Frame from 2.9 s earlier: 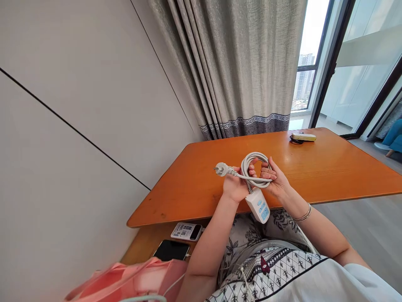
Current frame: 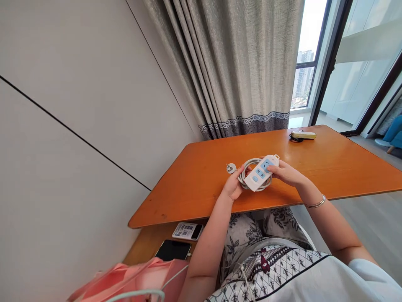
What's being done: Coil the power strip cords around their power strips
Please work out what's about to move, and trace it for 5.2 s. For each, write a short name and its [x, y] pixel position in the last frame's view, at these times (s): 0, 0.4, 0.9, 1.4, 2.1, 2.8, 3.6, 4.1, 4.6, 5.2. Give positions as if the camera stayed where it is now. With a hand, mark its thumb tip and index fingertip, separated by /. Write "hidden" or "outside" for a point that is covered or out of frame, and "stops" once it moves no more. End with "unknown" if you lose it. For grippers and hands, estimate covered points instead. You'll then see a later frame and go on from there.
white power strip with white cord: [261, 173] [264, 170] [268, 166] [269, 168] [315, 151] [317, 152] [319, 152] stops
left hand: [246, 164]/[248, 169] [246, 164]/[252, 165] [262, 175]/[255, 166] [259, 181]/[256, 171] [257, 182]/[256, 175] [259, 184]/[260, 181] [261, 187]/[263, 184] [263, 191]/[264, 187] stops
right hand: [265, 169]/[261, 166] [268, 163]/[267, 165] [274, 161]/[270, 161] [274, 165]/[270, 166] [320, 148]/[320, 149] [326, 148]/[330, 152] [332, 147]/[340, 147] [274, 185]/[274, 175] stops

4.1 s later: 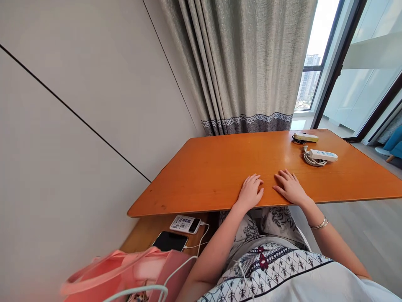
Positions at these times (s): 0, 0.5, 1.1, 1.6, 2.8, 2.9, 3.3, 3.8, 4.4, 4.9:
left hand: [263, 189]/[265, 185] [265, 190]/[266, 186] [264, 190]/[265, 185] [264, 190]/[265, 185] [263, 189]/[264, 185] [263, 189]/[264, 185] [271, 202]/[269, 187] [272, 209]/[270, 188] [270, 216]/[271, 189] [271, 214]/[272, 188]

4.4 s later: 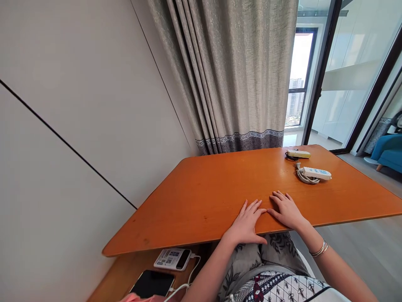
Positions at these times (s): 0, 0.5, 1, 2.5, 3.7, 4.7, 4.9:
white power strip with white cord: [316, 174] [316, 174] [316, 174] [276, 188] [335, 179] [343, 172] [330, 162]
left hand: [268, 245]/[268, 211] [269, 242]/[268, 211] [271, 242]/[268, 210] [266, 194]/[254, 182] [172, 172]/[173, 173] [200, 172]/[212, 180] [218, 171]/[222, 178]
right hand: [268, 209]/[269, 197] [267, 210]/[268, 197] [267, 209]/[267, 196] [267, 178]/[269, 187] [326, 177]/[329, 170] [322, 175]/[324, 169] [309, 174]/[309, 167]

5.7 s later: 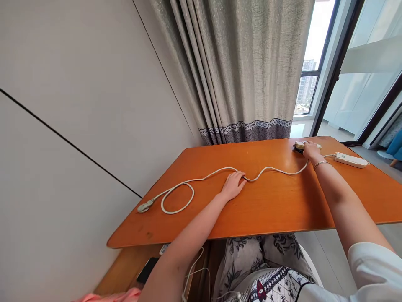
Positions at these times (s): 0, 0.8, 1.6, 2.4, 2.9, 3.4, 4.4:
white power strip with white cord: [351, 160] [351, 160] [351, 160] [351, 160] [351, 160] [351, 160] [180, 198]
yellowish power strip with black cord: [308, 147] [307, 148] [271, 129] [369, 164] [364, 165] [366, 166] [320, 169]
left hand: [245, 180]/[246, 175] [247, 181]/[249, 177] [244, 159]/[234, 150] [202, 165]/[199, 156] [206, 186]/[205, 180] [229, 179]/[227, 180] [242, 160]/[241, 163]
right hand: [305, 149]/[304, 145] [294, 148]/[296, 145] [268, 129]/[272, 116] [349, 166]/[348, 158] unknown

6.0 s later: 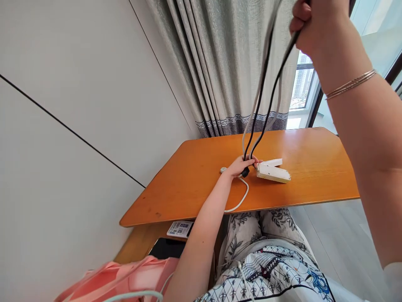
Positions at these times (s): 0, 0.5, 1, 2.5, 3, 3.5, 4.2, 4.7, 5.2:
white power strip with white cord: [270, 163] [258, 174] [255, 172] [259, 169] [265, 176] [260, 168] [262, 177] [261, 171] [264, 170]
yellowish power strip with black cord: [273, 174] [250, 190] [249, 182] [252, 181] [263, 188] [266, 186] [263, 190] [264, 186] [271, 180]
left hand: [256, 160]/[255, 163] [237, 157]/[234, 165] [225, 148]/[228, 151] [244, 147]/[246, 155] [231, 149]/[251, 161] [265, 155]/[258, 161] [264, 162]/[258, 172] [254, 156]/[252, 166] [259, 162]/[256, 167]
right hand: [311, 0]/outside [317, 114]/[313, 111] [301, 153]/[304, 144] [289, 213]/[304, 212] [249, 124]/[250, 134] [261, 113]/[259, 121] [264, 136]/[255, 131] [270, 168]/[260, 157] [264, 157]/[264, 161]

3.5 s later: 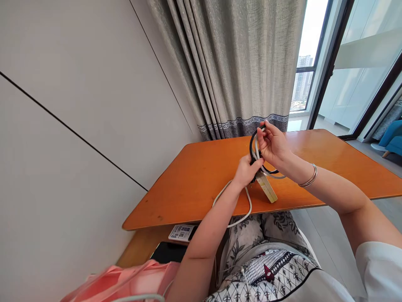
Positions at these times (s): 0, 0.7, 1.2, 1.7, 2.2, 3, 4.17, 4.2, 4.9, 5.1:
white power strip with white cord: [261, 169] [262, 178] [262, 173] [265, 172] [277, 178] [281, 180] [266, 174] stops
yellowish power strip with black cord: [267, 188] [265, 192] [266, 187] [272, 182] [274, 182] [274, 184] [260, 199] [261, 200] [260, 205] [264, 202]
left hand: [266, 157]/[259, 163] [265, 164]/[259, 174] [255, 158]/[253, 168] [260, 164]/[257, 169] [261, 163]/[258, 156] [266, 169]/[263, 173] [260, 170]/[259, 151] [258, 169]/[260, 151] [260, 173]/[260, 159] [261, 176]/[261, 152]
right hand: [261, 116]/[259, 123] [264, 138]/[256, 133] [271, 169]/[261, 159] [265, 159]/[265, 163] [266, 156]/[267, 161] [262, 157]/[260, 145] [264, 146]/[260, 148] [264, 146]/[260, 148] [262, 150]/[260, 155] [261, 150]/[260, 155]

